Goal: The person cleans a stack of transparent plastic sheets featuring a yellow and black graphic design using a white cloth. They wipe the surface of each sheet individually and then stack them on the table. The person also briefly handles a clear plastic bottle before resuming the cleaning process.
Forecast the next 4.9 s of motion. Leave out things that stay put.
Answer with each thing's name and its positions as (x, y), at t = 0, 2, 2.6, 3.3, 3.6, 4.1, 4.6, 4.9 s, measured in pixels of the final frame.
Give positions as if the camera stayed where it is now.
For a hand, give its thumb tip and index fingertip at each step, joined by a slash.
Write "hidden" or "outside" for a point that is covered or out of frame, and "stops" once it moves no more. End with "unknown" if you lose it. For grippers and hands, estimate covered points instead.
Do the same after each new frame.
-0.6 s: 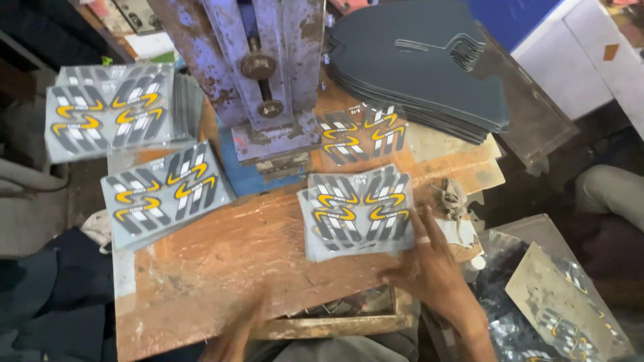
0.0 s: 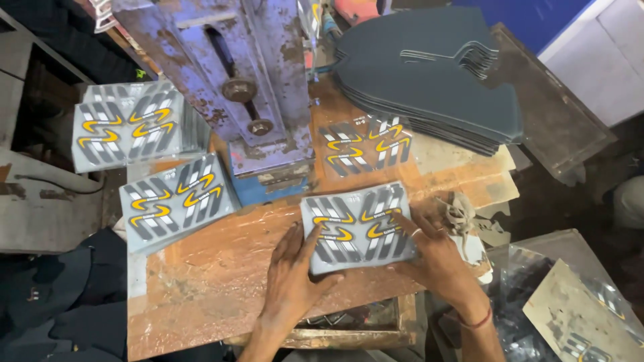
bundle of printed plastic sheets: (126, 128) (122, 150) (252, 267) (242, 265) (252, 276) (326, 277) (368, 230) (364, 228)
left hand: (334, 274)/(317, 221) (113, 160)/(82, 149) (220, 289)/(195, 267) (227, 291)/(188, 263) (247, 297)/(214, 285) (305, 275)/(294, 254) (339, 236)/(308, 204) (333, 240)/(306, 210)
right hand: (392, 268)/(397, 212) (385, 242)/(370, 226) (291, 264)/(300, 227) (268, 268)/(281, 232) (271, 277)/(284, 251) (367, 272)/(385, 243) (405, 229)/(417, 218) (403, 221)/(418, 217)

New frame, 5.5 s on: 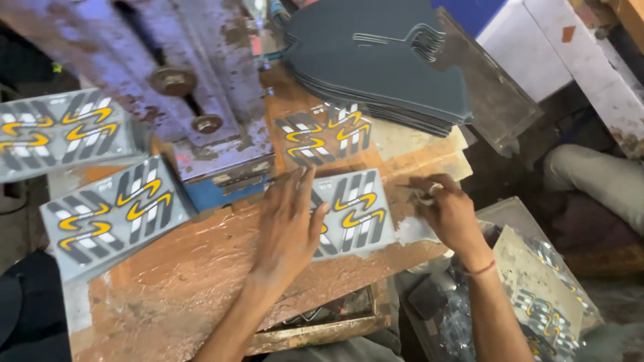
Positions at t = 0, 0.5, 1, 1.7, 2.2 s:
crumpled off-white cloth: (428, 193) (338, 223) (397, 178) (450, 193) (438, 227)
single transparent printed sheet: hidden hidden hidden (343, 205) (205, 280)
left hand: (326, 205)/(309, 166) (321, 200)/(318, 172) (319, 197)/(319, 174) (328, 203)/(322, 195) (206, 264)/(204, 244)
right hand: (416, 209)/(415, 182) (361, 233)/(329, 219) (386, 180)/(382, 169) (436, 190)/(437, 182) (425, 232)/(431, 209)

